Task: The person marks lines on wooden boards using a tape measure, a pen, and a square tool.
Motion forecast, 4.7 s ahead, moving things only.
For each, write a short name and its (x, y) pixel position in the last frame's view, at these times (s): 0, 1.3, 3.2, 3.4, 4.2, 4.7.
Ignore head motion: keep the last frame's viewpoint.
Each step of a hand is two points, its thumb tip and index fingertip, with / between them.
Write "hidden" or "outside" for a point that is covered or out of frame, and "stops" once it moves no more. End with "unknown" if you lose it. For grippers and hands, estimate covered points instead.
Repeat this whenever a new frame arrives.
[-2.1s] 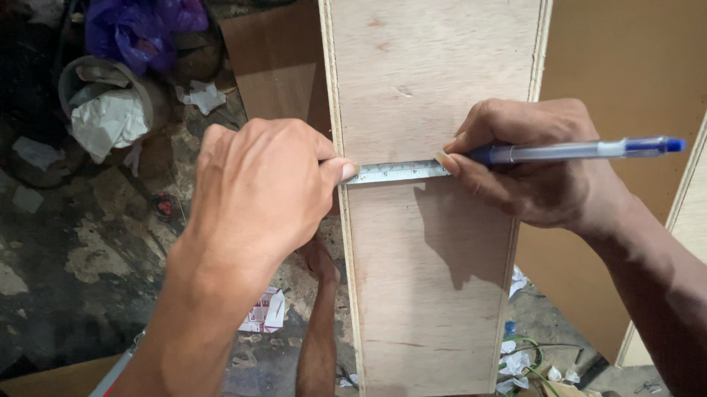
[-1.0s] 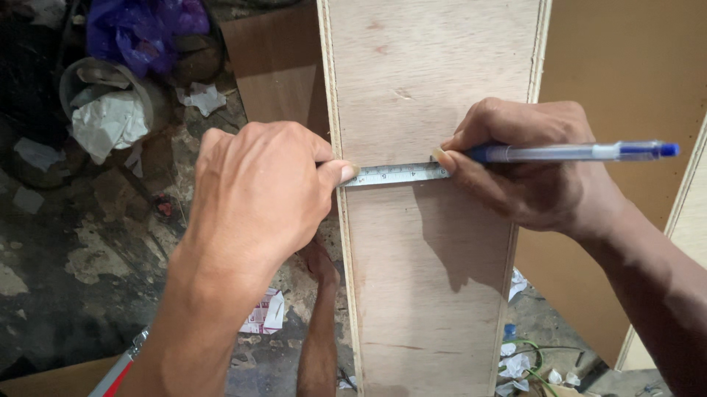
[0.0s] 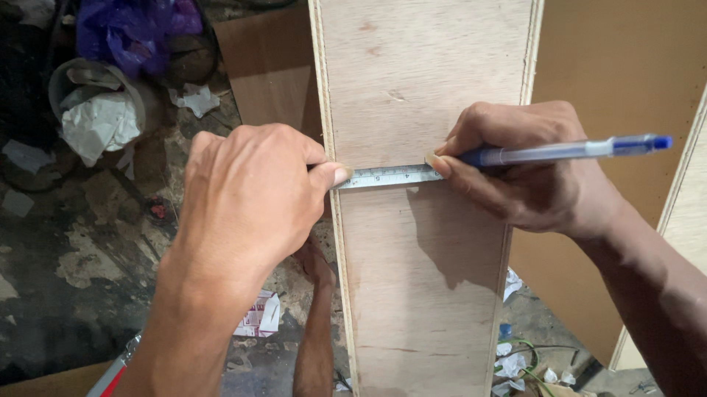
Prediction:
blue and clear ballpoint pen: (558, 152) outside outside outside outside hidden
tape measure: (359, 179) outside outside outside outside hidden
left hand: (343, 178)/(328, 205) outside/(411, 306) unknown
right hand: (434, 169)/(455, 170) (540, 320)/(559, 326) outside outside outside unknown

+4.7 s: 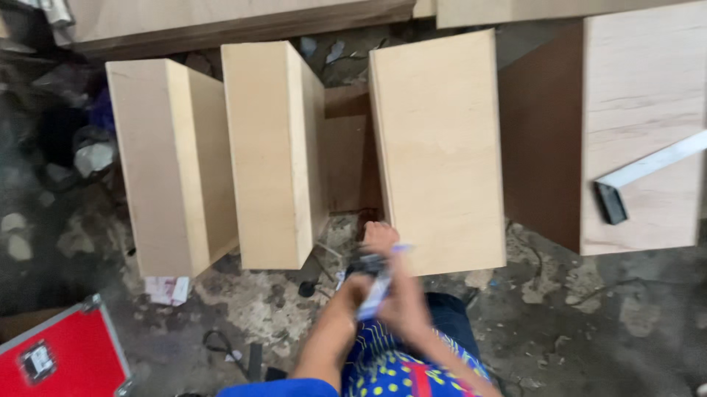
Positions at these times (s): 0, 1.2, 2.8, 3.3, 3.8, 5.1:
blue and clear ballpoint pen: (379, 287) (623, 337) hidden outside outside (688, 150)
metal try square: (646, 167) (646, 167) (646, 167) (646, 167) (650, 160) (603, 147)
left hand: (394, 239)/(394, 243) (597, 329)/(579, 324) (642, 305)/(614, 287) (648, 256)/(631, 248) (654, 176)/(642, 157) (625, 158)/(621, 136)
right hand: (365, 282)/(370, 255) (610, 337)/(607, 333) outside outside outside (661, 151)/(671, 134)

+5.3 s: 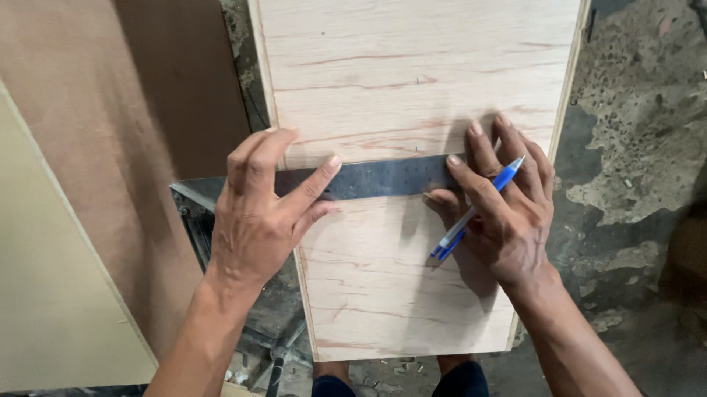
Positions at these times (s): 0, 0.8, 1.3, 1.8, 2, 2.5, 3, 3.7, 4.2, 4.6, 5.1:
blue and clear ballpoint pen: (476, 208) (478, 211) (477, 211) (476, 214) (482, 215) (495, 223) (490, 223) (465, 223) (468, 220) stops
metal try square: (298, 183) (297, 182) (295, 175) (296, 180) (299, 180) (310, 192) (305, 189) (284, 185) stops
left hand: (344, 212)/(339, 162) (408, 248)/(377, 197) (405, 245)/(374, 194) (407, 244)/(370, 194) (405, 242)/(375, 192) (403, 245)/(388, 205) (405, 246)/(374, 198) (401, 241)/(381, 193) (400, 239)/(378, 190) (399, 234)/(376, 186) (402, 236)/(377, 185)
right hand: (431, 199)/(452, 169) (439, 191)/(454, 167) (437, 193)/(454, 166) (437, 195)/(455, 169) (443, 195)/(459, 173) (455, 204)/(470, 184) (450, 206)/(463, 181) (440, 201)/(436, 181) (437, 198)/(439, 177) stops

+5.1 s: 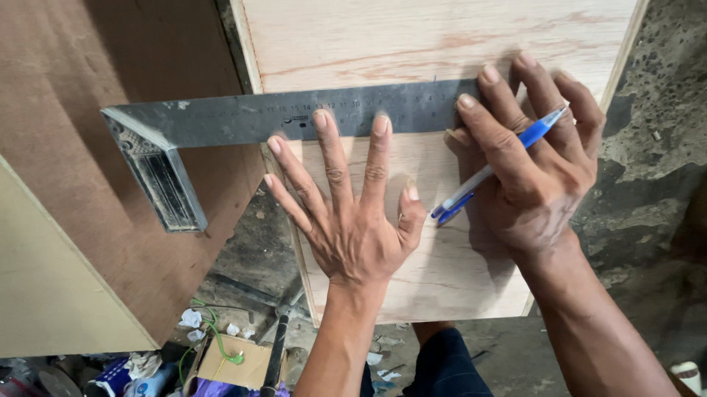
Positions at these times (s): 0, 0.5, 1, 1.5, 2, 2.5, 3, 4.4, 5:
blue and clear ballpoint pen: (498, 163) (496, 165) (498, 165) (497, 165) (602, 185) (574, 157) (566, 126) (511, 82) (517, 66)
right hand: (459, 138)/(461, 108) (454, 139)/(460, 110) (457, 137)/(462, 110) (459, 135)/(460, 111) (551, 125)/(597, 126) (525, 112)/(536, 123) (485, 93)/(493, 93) (406, 100)/(432, 85) (404, 91)/(431, 78)

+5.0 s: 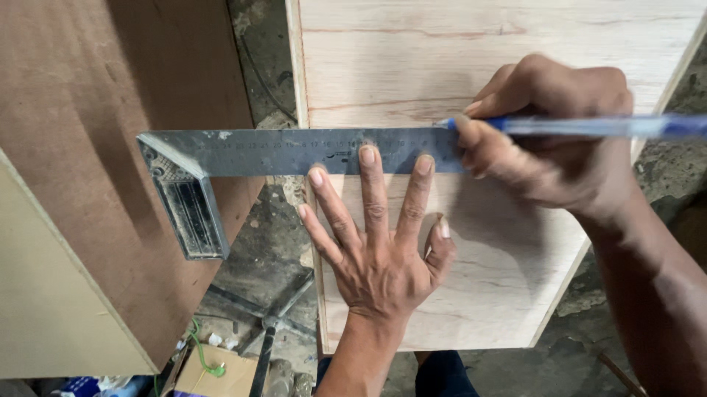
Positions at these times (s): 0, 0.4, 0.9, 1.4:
blue and clear ballpoint pen: (574, 127) (670, 233) (526, 247) (524, 247)
metal try square: (284, 151) (296, 151) (306, 152) (311, 153)
right hand: (455, 136)/(480, 125) (658, 183)/(630, 165) (497, 229)/(497, 206) (497, 226)/(494, 201)

